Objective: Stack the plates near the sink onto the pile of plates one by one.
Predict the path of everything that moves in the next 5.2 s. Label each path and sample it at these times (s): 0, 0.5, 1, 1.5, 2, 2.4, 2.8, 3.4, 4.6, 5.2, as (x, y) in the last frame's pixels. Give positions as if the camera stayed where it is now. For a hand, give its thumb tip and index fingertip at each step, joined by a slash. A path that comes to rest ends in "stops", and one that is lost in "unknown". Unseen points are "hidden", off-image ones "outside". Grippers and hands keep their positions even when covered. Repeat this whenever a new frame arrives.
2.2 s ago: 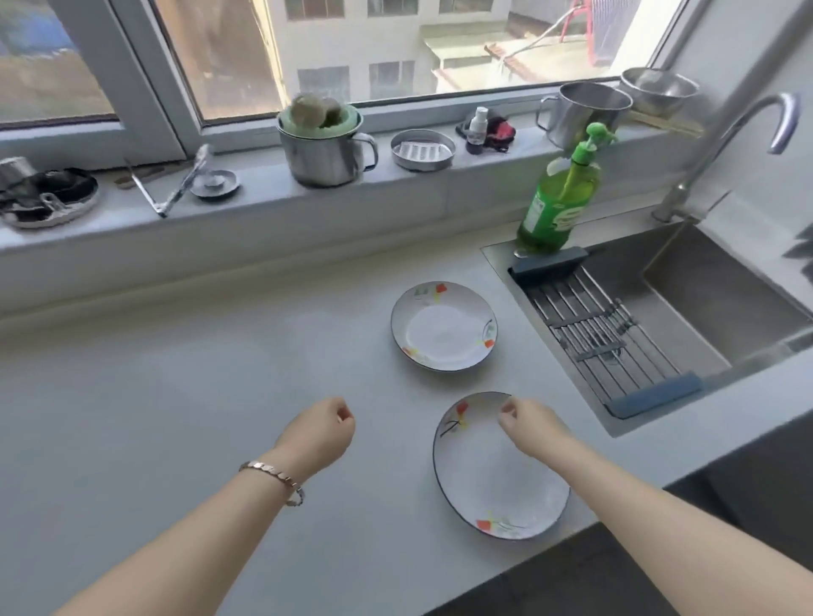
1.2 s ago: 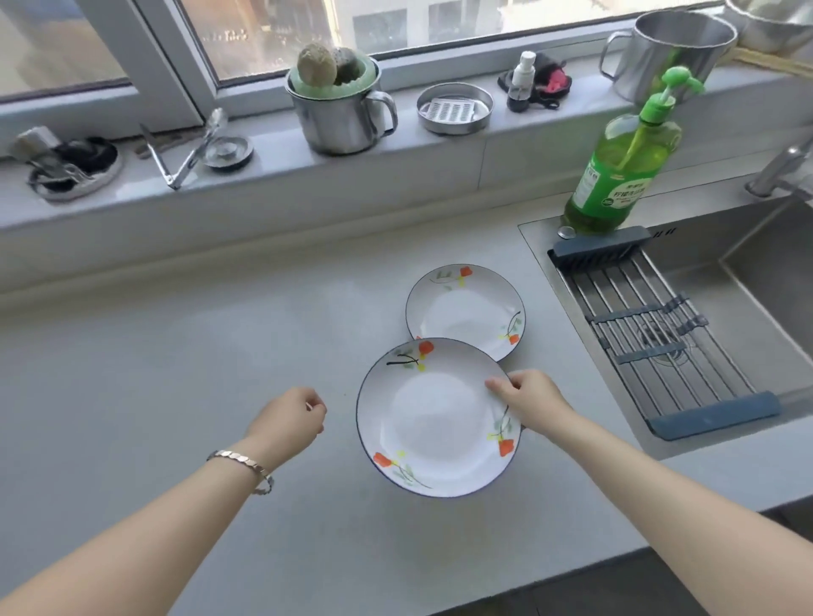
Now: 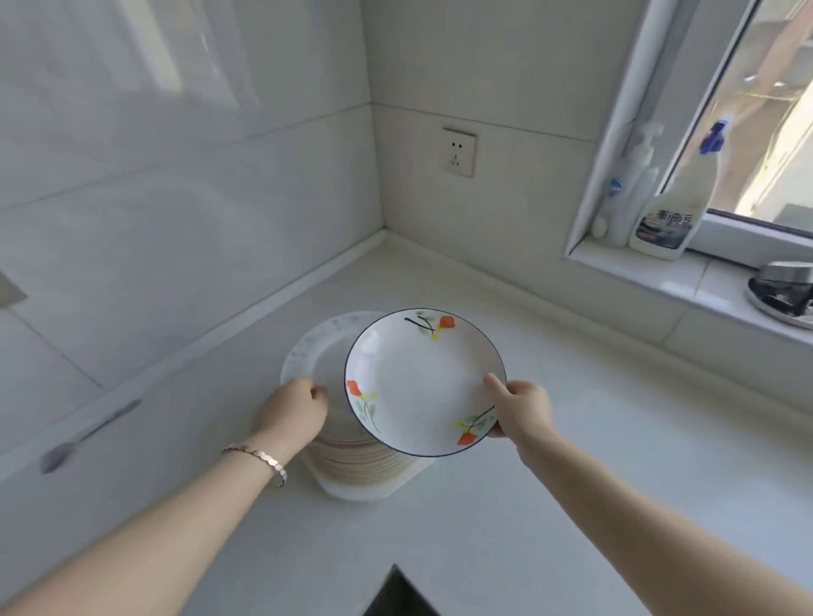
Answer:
white plate with orange flowers and dark rim: (426, 382) (350, 358) (354, 364) (336, 371) (336, 371) (336, 371) (336, 371) (336, 371) (336, 371) hidden
white plate with orange flowers and dark rim: outside outside outside outside outside outside outside outside (391, 343) (357, 366)
left hand: (313, 387)/(311, 412) (265, 382)/(268, 405) (274, 367)/(270, 390) (439, 377)/(427, 395) (780, 539)/(788, 557) outside outside outside (283, 384)/(284, 402) (250, 378)/(257, 391)
right hand: (488, 379)/(482, 405) (403, 367)/(401, 377) (408, 372)/(420, 359) (514, 423)/(516, 443) outside outside outside outside (437, 350)/(435, 363) (412, 351)/(416, 354)

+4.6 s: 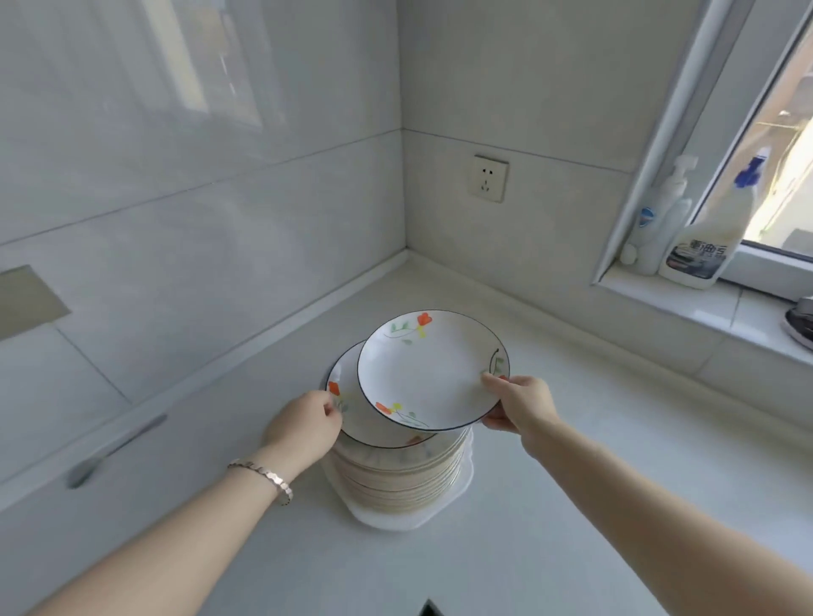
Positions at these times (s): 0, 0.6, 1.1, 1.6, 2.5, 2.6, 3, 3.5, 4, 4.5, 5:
white plate with orange flowers and dark rim: (433, 370) (393, 390) (391, 386) (391, 386) (395, 375) (396, 364) (402, 300) (410, 252) (410, 241) stops
tall stack of plates: (398, 464) (398, 464) (398, 464) (398, 464) (410, 459) (409, 444) (410, 366) (410, 308) (410, 297) stops
left hand: (326, 409)/(327, 427) (291, 401)/(297, 414) (283, 435)/(292, 447) (334, 500)/(336, 489) (347, 475)/(352, 462) (351, 460)/(356, 448) (364, 391)/(368, 379) (373, 331)/(382, 324) (379, 320)/(379, 319) stops
right hand: (483, 379)/(482, 392) (453, 377)/(455, 380) (492, 425)/(483, 436) (473, 482)/(464, 480) (461, 459)/(451, 452) (460, 446)/(450, 438) (453, 371)/(448, 368) (452, 318)/(450, 312) (454, 308)/(454, 304) (442, 307)/(451, 306) (438, 311)/(454, 303)

